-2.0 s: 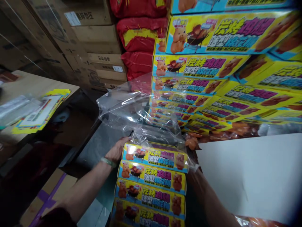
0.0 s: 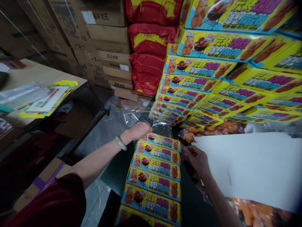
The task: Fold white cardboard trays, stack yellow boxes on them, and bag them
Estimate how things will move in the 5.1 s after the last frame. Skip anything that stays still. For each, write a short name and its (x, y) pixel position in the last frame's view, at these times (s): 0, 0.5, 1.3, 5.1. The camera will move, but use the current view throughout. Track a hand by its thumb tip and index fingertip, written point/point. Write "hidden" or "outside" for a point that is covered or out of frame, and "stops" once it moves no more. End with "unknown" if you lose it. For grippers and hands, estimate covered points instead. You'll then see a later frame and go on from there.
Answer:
stack of yellow boxes: (153, 177) (150, 175) (143, 171) (154, 186)
clear plastic bag: (152, 148) (148, 150) (138, 149) (154, 179)
left hand: (146, 132)/(150, 134) (127, 146)/(132, 145) (129, 146)/(135, 146) (114, 166)/(118, 180)
right hand: (184, 149)/(183, 148) (178, 166)/(174, 164) (132, 143)/(132, 145) outside/(171, 208)

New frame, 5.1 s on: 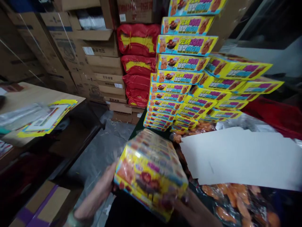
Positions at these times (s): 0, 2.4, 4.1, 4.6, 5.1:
stack of yellow boxes: (151, 170) (131, 156) hidden (126, 155) (127, 157)
clear plastic bag: (151, 165) (131, 138) (124, 151) (112, 166) (133, 156)
left hand: (121, 161)/(124, 174) (118, 102)/(119, 103) unknown
right hand: (171, 197)/(164, 183) (120, 136)/(109, 128) (155, 144)/(168, 153) unknown

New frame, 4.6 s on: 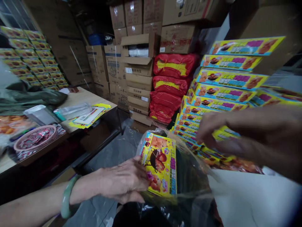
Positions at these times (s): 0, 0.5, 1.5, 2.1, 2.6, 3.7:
stack of yellow boxes: (159, 165) (157, 167) (156, 165) (156, 165) (143, 163) (156, 188)
clear plastic bag: (172, 169) (165, 168) (169, 160) (165, 161) (173, 184) (174, 209)
left hand: (146, 204)/(137, 197) (144, 156)/(141, 143) (145, 130)/(147, 130) (140, 135)/(143, 133) (169, 146)/(166, 139) (203, 216)/(205, 210)
right hand: (201, 139)/(197, 142) (159, 132)/(157, 132) (185, 128)/(190, 107) unknown

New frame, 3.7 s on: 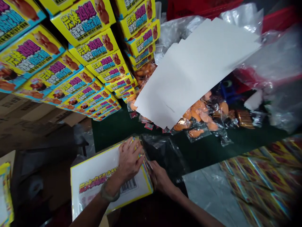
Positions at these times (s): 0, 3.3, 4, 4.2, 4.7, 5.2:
stack of yellow boxes: (111, 180) (121, 180) (130, 176) (136, 169) (128, 169) (132, 165)
clear plastic bag: (132, 172) (133, 175) (143, 168) (145, 163) (138, 164) (141, 163)
left hand: (143, 155)/(143, 147) (163, 127)/(161, 129) (168, 117)/(165, 118) (171, 115)/(168, 114) (169, 116)/(164, 115) (163, 117)/(159, 120)
right hand: (150, 173)/(144, 167) (212, 181)/(210, 179) (160, 147)/(163, 156) (171, 148)/(172, 152) (149, 150)/(154, 134) (179, 173)/(174, 168)

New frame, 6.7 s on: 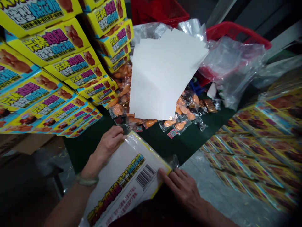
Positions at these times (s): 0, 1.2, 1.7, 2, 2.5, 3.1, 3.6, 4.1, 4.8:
stack of yellow boxes: (125, 183) (108, 204) (107, 205) (106, 202) (106, 209) (106, 210) (106, 211) (106, 214) (107, 218)
clear plastic bag: (128, 178) (111, 198) (110, 199) (109, 196) (109, 201) (109, 202) (109, 203) (109, 205) (110, 209)
left hand: (125, 136)/(124, 139) (105, 147)/(105, 148) (105, 148)/(104, 149) (105, 147)/(105, 148) (106, 147)/(106, 148) (106, 147)/(106, 148) (107, 148)/(107, 149) (108, 148)/(108, 148) (111, 149)/(112, 150)
right hand: (170, 182)/(161, 170) (157, 178)/(156, 183) (160, 187)/(156, 190) (169, 188)/(163, 182) (168, 192)/(166, 184) (172, 192)/(171, 184) (174, 206)/(174, 200) (178, 205)/(178, 205) outside/(175, 222)

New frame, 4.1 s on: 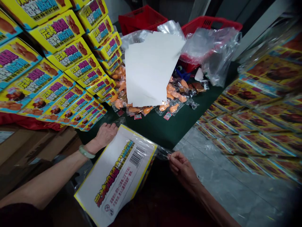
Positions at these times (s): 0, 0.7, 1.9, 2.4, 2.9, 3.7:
stack of yellow boxes: (117, 175) (118, 177) (118, 179) (119, 179) (121, 181) (116, 177)
clear plastic bag: (119, 172) (120, 175) (120, 177) (121, 177) (123, 180) (116, 174)
left hand: (114, 130)/(114, 132) (116, 132)/(117, 133) (117, 132)/(117, 133) (117, 131)/(118, 133) (118, 132)/(119, 134) (101, 129)/(103, 135)
right hand: (171, 157)/(173, 160) (173, 175)/(170, 170) (170, 176)/(170, 172) (155, 159)/(151, 158) (169, 160)/(169, 162) (136, 159)/(123, 149)

